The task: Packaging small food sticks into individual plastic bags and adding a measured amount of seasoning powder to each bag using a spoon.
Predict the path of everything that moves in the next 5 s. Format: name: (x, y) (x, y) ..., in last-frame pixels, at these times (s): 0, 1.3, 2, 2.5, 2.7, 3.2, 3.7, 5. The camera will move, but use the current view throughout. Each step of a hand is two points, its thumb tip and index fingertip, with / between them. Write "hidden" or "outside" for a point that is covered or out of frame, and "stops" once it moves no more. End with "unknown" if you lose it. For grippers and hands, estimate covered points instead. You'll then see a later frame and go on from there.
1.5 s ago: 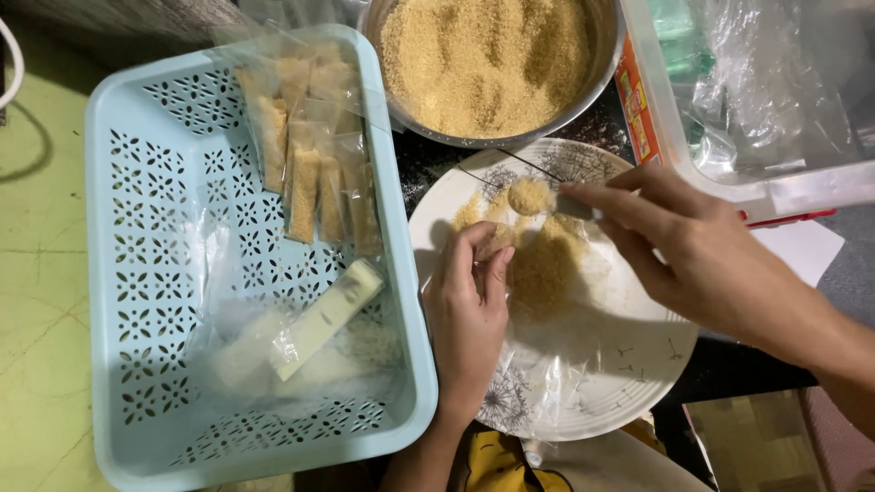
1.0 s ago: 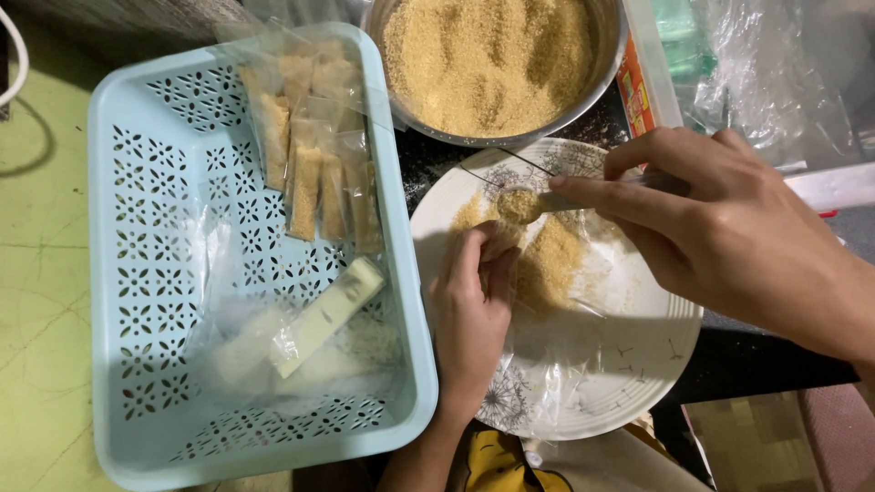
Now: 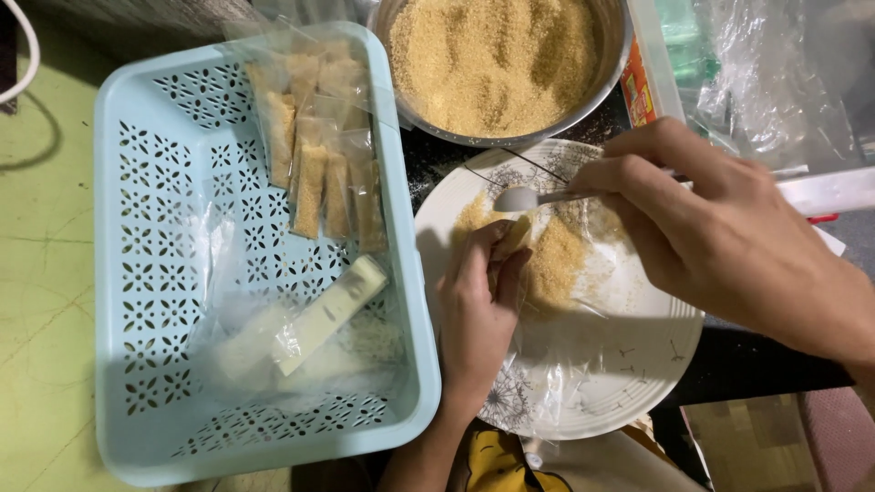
small gray measuring spoon: (558, 197) (571, 257) (549, 270) (602, 185) (592, 191) (577, 186) (566, 224) (530, 77)
left hand: (522, 257)/(499, 235) (514, 265)/(508, 256) (507, 250)/(505, 241) (518, 255)/(510, 247) (507, 264)/(506, 242) (520, 255)/(508, 246) (527, 257)/(512, 237) (516, 246)/(515, 235)
right hand: (611, 197)/(586, 171) (620, 266)/(574, 250) (548, 275)/(526, 260) (625, 201)/(604, 170) (617, 202)/(588, 169) (638, 178)/(574, 181) (582, 237)/(560, 197) (555, 71)/(532, 71)

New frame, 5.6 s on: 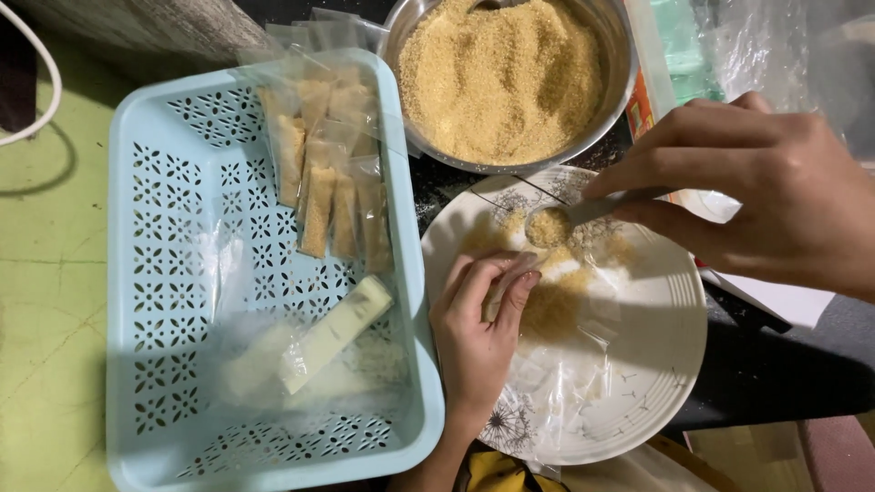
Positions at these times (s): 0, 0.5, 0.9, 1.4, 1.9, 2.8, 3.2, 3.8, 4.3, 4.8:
small gray measuring spoon: (595, 209) (572, 220) (569, 222) (525, 97) (556, 118) (569, 209) (566, 173) (522, 122) (518, 132) (565, 144)
right hand: (617, 211)/(592, 188) (625, 201)/(585, 198) (632, 201)/(588, 203) (564, 84)/(516, 93) (577, 127)/(555, 117) (597, 205)/(574, 186) (592, 170)/(588, 158) (536, 119)/(525, 113) (535, 125)/(505, 124) (591, 164)/(563, 146)

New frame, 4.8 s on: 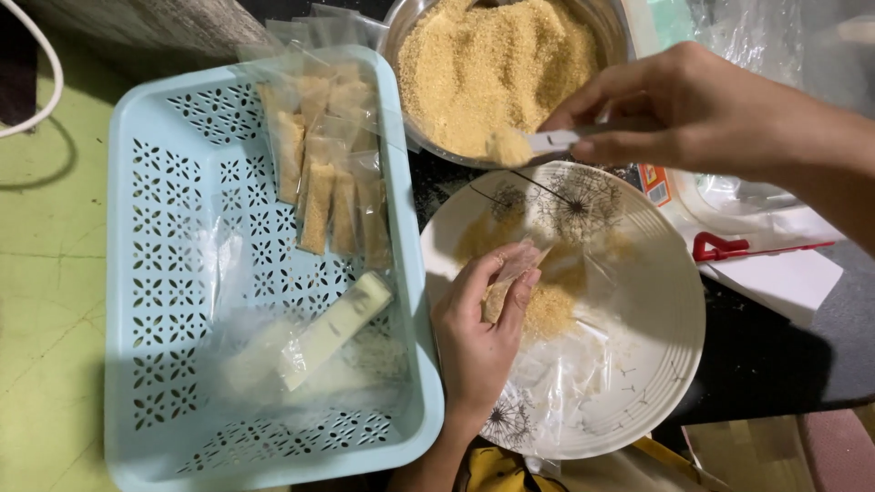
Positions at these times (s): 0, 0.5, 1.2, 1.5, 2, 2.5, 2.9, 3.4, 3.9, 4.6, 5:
small gray measuring spoon: (563, 139) (591, 202) (586, 207) (588, 213) (581, 215) (549, 238) (528, 96) (519, 100) (602, 174) (588, 200) (574, 172)
small clear plastic bag with powder: (514, 271) (513, 268) (515, 267) (517, 268) (520, 265) (499, 289) (518, 264) (511, 262) (518, 273) stops
right hand: (589, 159)/(561, 142) (619, 209)/(576, 183) (631, 192)/(588, 186) (636, 204)/(593, 194) (628, 219)/(590, 187) (566, 254)/(565, 251) (543, 88)/(540, 88) (540, 100)/(525, 101) (624, 186)/(589, 162) (609, 195)/(584, 178) (593, 178)/(590, 167)

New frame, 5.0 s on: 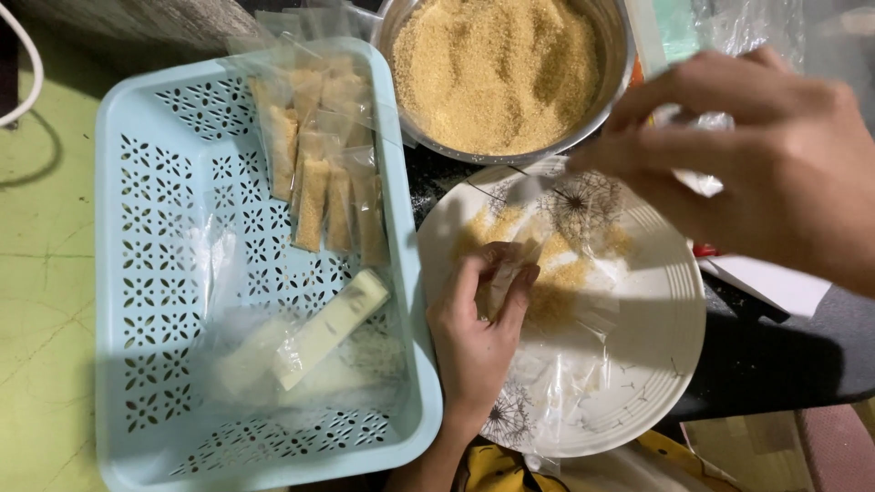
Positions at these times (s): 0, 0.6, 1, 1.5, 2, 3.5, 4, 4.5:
small gray measuring spoon: (571, 168) (499, 118) (570, 116) (593, 197) (580, 207) (582, 293) stops
small clear plastic bag with powder: (510, 271) (513, 268) (516, 265) (513, 267) (514, 269) (561, 247) (552, 243) (591, 216)
left hand: (533, 273)/(513, 261) (518, 275)/(519, 260) (523, 275)/(519, 255) (520, 276)/(512, 256) (527, 273)/(517, 254) (551, 277)/(540, 255) (563, 296)/(502, 220) (557, 282)/(547, 254)
right hand: (591, 175)/(588, 164) (516, 115)/(502, 114) (596, 128)/(571, 109) (610, 198)/(586, 174) (626, 182)/(589, 185) (603, 240)/(612, 222) (573, 246)/(569, 244) (635, 148)/(635, 145)

